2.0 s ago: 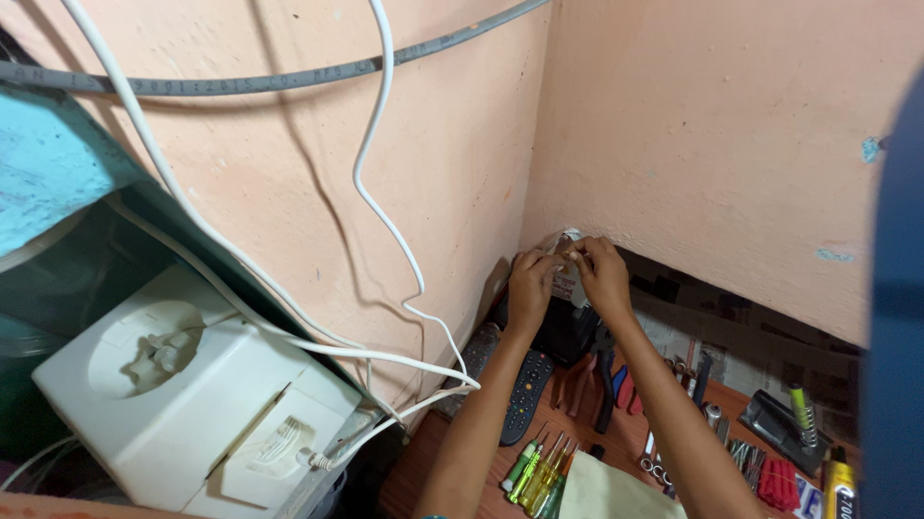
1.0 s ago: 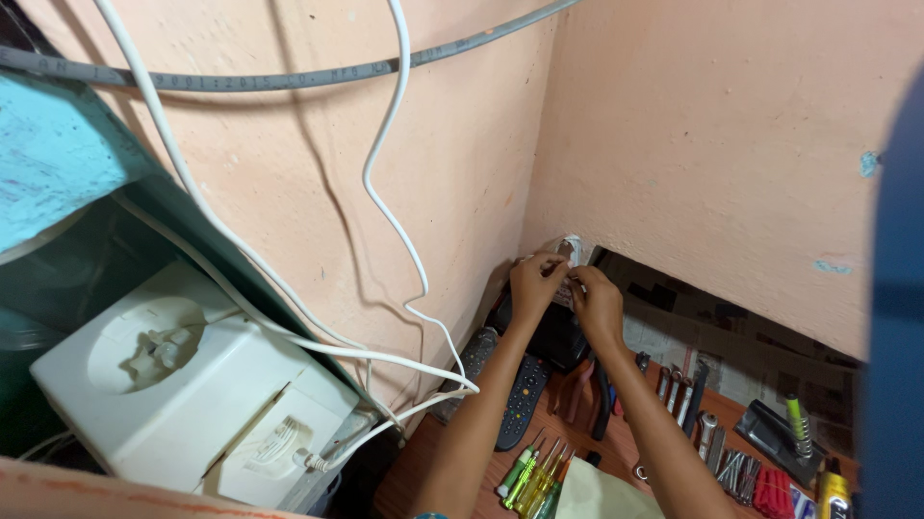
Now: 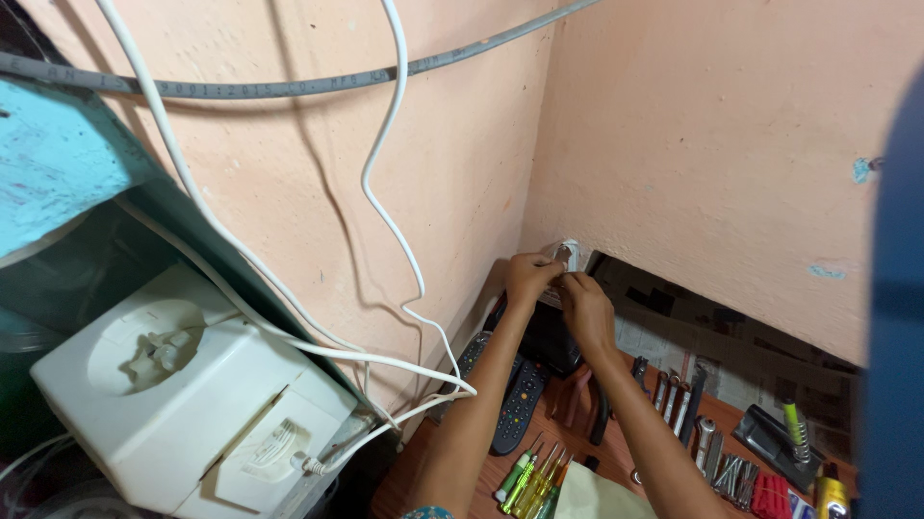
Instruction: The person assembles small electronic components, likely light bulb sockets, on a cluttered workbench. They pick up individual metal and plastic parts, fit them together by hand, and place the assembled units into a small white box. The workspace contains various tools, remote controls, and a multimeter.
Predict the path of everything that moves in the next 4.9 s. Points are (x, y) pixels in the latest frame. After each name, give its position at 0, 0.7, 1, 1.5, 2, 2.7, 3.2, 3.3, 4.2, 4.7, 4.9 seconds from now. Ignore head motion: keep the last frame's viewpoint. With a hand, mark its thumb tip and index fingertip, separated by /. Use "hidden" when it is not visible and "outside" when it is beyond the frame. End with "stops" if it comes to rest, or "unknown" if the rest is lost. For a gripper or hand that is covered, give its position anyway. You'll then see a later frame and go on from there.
yellow rubber band: hidden hidden (559, 294) (567, 308) (574, 308) (572, 317) (571, 313) (571, 316) (582, 327) (575, 315) (575, 300)
left hand: (562, 264)/(557, 267) (557, 273)/(557, 278) (550, 282)/(549, 285) (560, 292)/(560, 294) (566, 294)/(565, 297) (568, 305)/(568, 306) (572, 305)/(566, 304) (568, 302)/(564, 303) (572, 304)/(563, 306) (572, 298)/(567, 298) (570, 297)/(565, 296)
right hand: (563, 288)/(558, 280) (557, 302)/(559, 291) (576, 301)/(575, 296) (576, 307)/(573, 308) (584, 307)/(579, 311) (577, 307)/(576, 316) (576, 308)/(577, 318) (576, 309)/(576, 317) (598, 306)/(586, 306) (597, 295)/(591, 283) (584, 296)/(576, 286)

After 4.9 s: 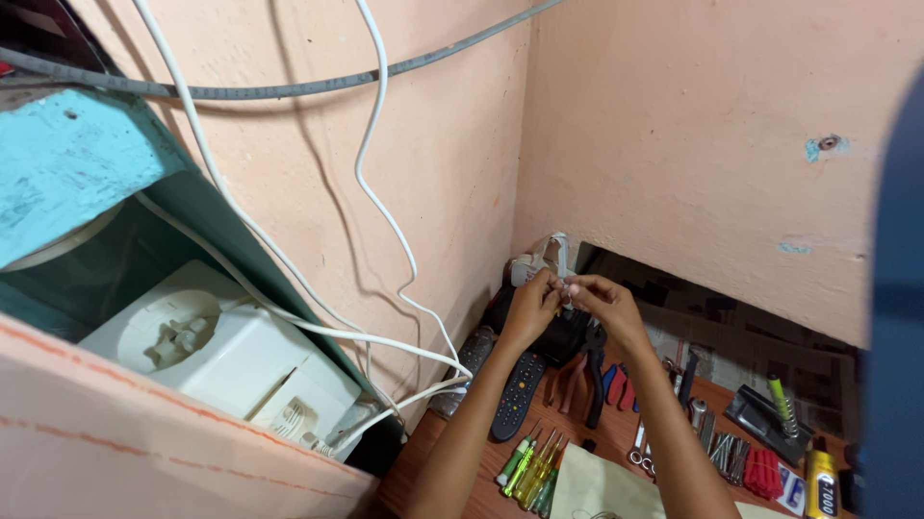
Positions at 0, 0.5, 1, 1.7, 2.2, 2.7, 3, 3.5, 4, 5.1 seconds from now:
yellow rubber band: (566, 293) hidden hidden hidden hidden hidden hidden hidden (600, 302) outside
left hand: (561, 290)/(556, 289) (542, 258)/(539, 253) (541, 244)/(535, 244) (542, 237)/(536, 238) (549, 240)/(541, 241) (551, 246)/(549, 241) (547, 252)/(547, 251) (540, 257)/(542, 253) (582, 299)/(586, 296) outside
right hand: (574, 288)/(567, 280) (558, 257)/(561, 249) (561, 250)/(565, 241) (562, 241)/(566, 235) (560, 242)/(566, 236) (558, 246)/(562, 238) (558, 249)/(559, 242) (564, 260)/(565, 251) (608, 300)/(607, 282) outside

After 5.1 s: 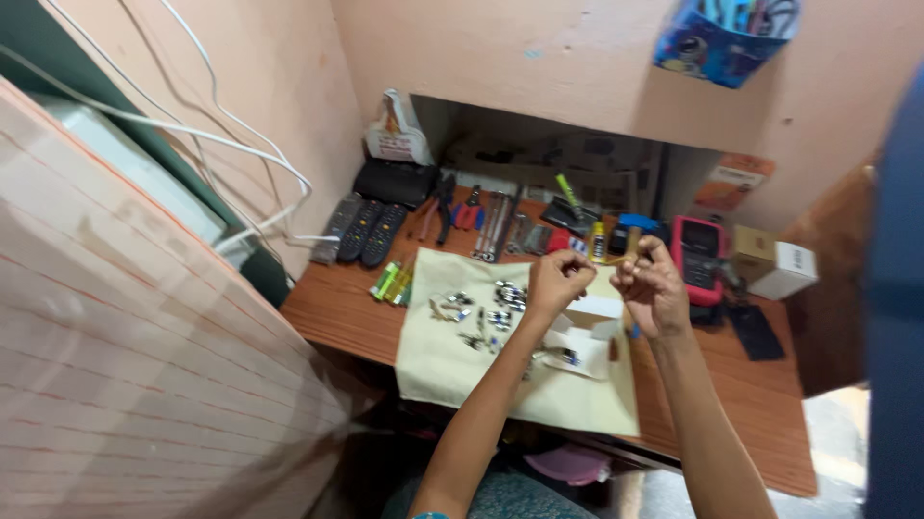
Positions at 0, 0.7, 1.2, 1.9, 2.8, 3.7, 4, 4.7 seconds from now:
yellow rubber band: (611, 264) hidden hidden hidden (735, 321) (700, 312) (655, 280) hidden
bundle of long metal bolts: hidden (689, 367) (690, 370) (711, 384) (721, 293) (705, 315) (667, 284) hidden
left hand: (594, 272)/(594, 269) (669, 370)/(674, 361) (665, 364)/(666, 363) (685, 381)/(689, 378) (715, 301)/(720, 309) (696, 336)/(702, 316) (664, 300)/(660, 295) (680, 334)/(684, 320)
right hand: (635, 269)/(644, 246) (739, 385)/(737, 374) (691, 379)/(699, 374) (695, 392)/(702, 359) (766, 316)/(755, 335) (675, 330)/(677, 331) (650, 321)/(650, 342) (668, 303)/(658, 326)

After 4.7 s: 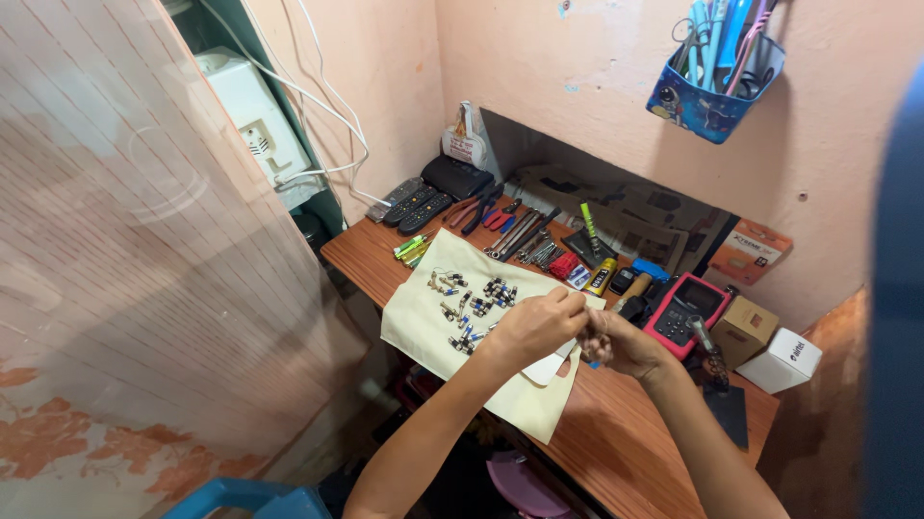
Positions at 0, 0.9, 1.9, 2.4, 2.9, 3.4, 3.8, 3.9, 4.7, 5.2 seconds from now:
yellow rubber band: hidden (575, 295) (563, 302) (566, 281) (548, 265) (550, 262) (554, 268) (554, 266) (567, 250) (569, 257)
bundle of long metal bolts: hidden (570, 301) (562, 306) (564, 285) (547, 268) (548, 265) (552, 271) (552, 269) (563, 253) (567, 261)
left hand: (571, 324)/(579, 313) (563, 317)/(561, 308) (554, 327)/(553, 318) (550, 301)/(545, 296) (542, 286)/(535, 276) (540, 283)/(536, 272) (541, 285)/(540, 275) (540, 286)/(539, 277) (545, 267)/(547, 254) (551, 274)/(550, 264)
right hand: (597, 311)/(586, 333) (582, 294)/(569, 289) (566, 305)/(566, 278) (569, 286)/(577, 268) (555, 261)/(554, 256) (556, 264)/(558, 260) (560, 266)/(561, 263) (561, 266)/(562, 263) (559, 265)/(563, 252) (562, 272)/(567, 258)

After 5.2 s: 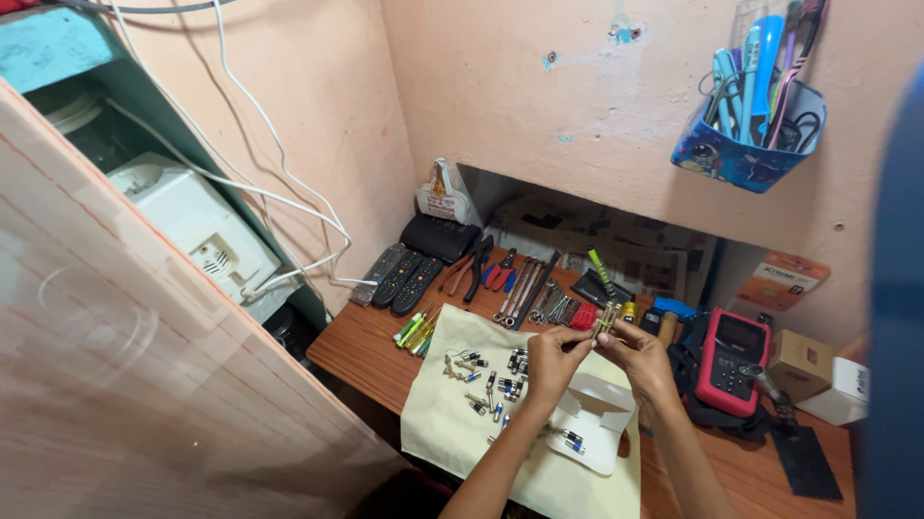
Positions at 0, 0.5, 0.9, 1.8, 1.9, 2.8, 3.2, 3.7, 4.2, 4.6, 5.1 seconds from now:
yellow rubber band: (606, 317) (605, 313) (607, 310) (599, 309) (603, 313) (601, 321) (592, 339) (597, 351) (632, 363) hidden hidden
bundle of long metal bolts: (605, 321) (604, 318) (605, 314) (598, 313) (600, 318) (594, 322) (586, 341) (591, 353) (627, 367) (631, 403) (636, 451)
left hand: (593, 341)/(589, 329) (594, 340)/(588, 328) (591, 333)/(587, 325) (601, 340)/(590, 329) (598, 341)/(589, 328) (575, 326)/(578, 316) (576, 351)/(578, 338) (577, 355)/(580, 346) (547, 351)/(548, 342) (438, 381)/(419, 364) (440, 415)/(431, 404)
right hand: (602, 334)/(599, 315) (601, 330)/(602, 314) (604, 329)/(602, 311) (605, 328)/(604, 312) (611, 316)/(603, 311) (614, 318)/(604, 307) (605, 335)/(596, 326) (609, 348)/(601, 339) (642, 347)/(632, 342) (641, 409)/(638, 428) (613, 458)/(629, 461)

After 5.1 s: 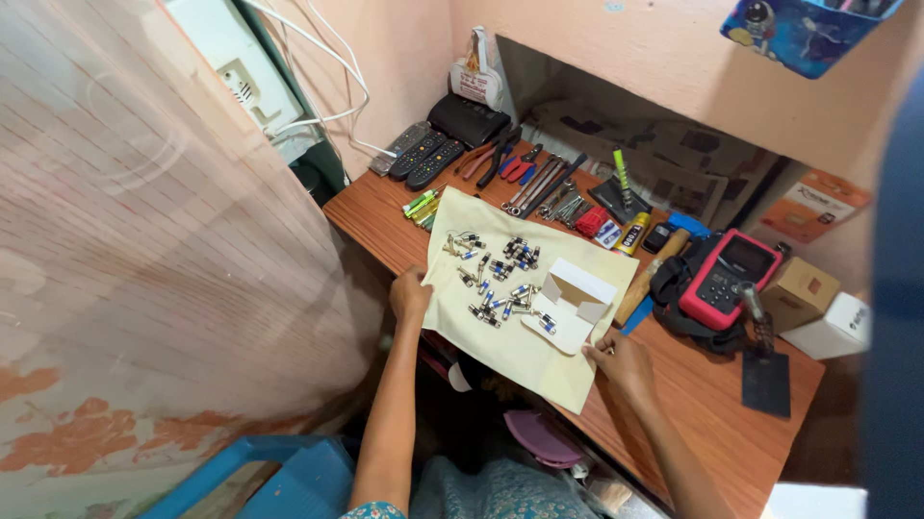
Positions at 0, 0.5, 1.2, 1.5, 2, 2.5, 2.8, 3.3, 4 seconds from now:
bundle of long metal bolts: (609, 347) (621, 347) (669, 401) (639, 304) (565, 234) (519, 209) (506, 207) (493, 187) (494, 187)
pale yellow cloth: (520, 296) (527, 304) (536, 312) (532, 316) (522, 321) (521, 304) stops
small open white cardboard box: (569, 306) (573, 306) (579, 325) (568, 328) (567, 320) (552, 289) stops
left hand: (432, 286)/(426, 275) (447, 310)/(441, 297) (447, 294)/(442, 280) (442, 284)/(447, 274) (459, 261)/(453, 238) (511, 231)/(511, 212) (503, 218)/(500, 203) (487, 196)/(485, 183) (487, 204)/(490, 202)
right hand: (585, 350)/(600, 356) (601, 350)/(613, 354) (654, 352)/(657, 347) (648, 289)/(643, 277) (571, 228)/(569, 217) (533, 202)/(529, 190) (521, 194)/(519, 191) (507, 180)/(511, 183) (500, 183)/(507, 185)

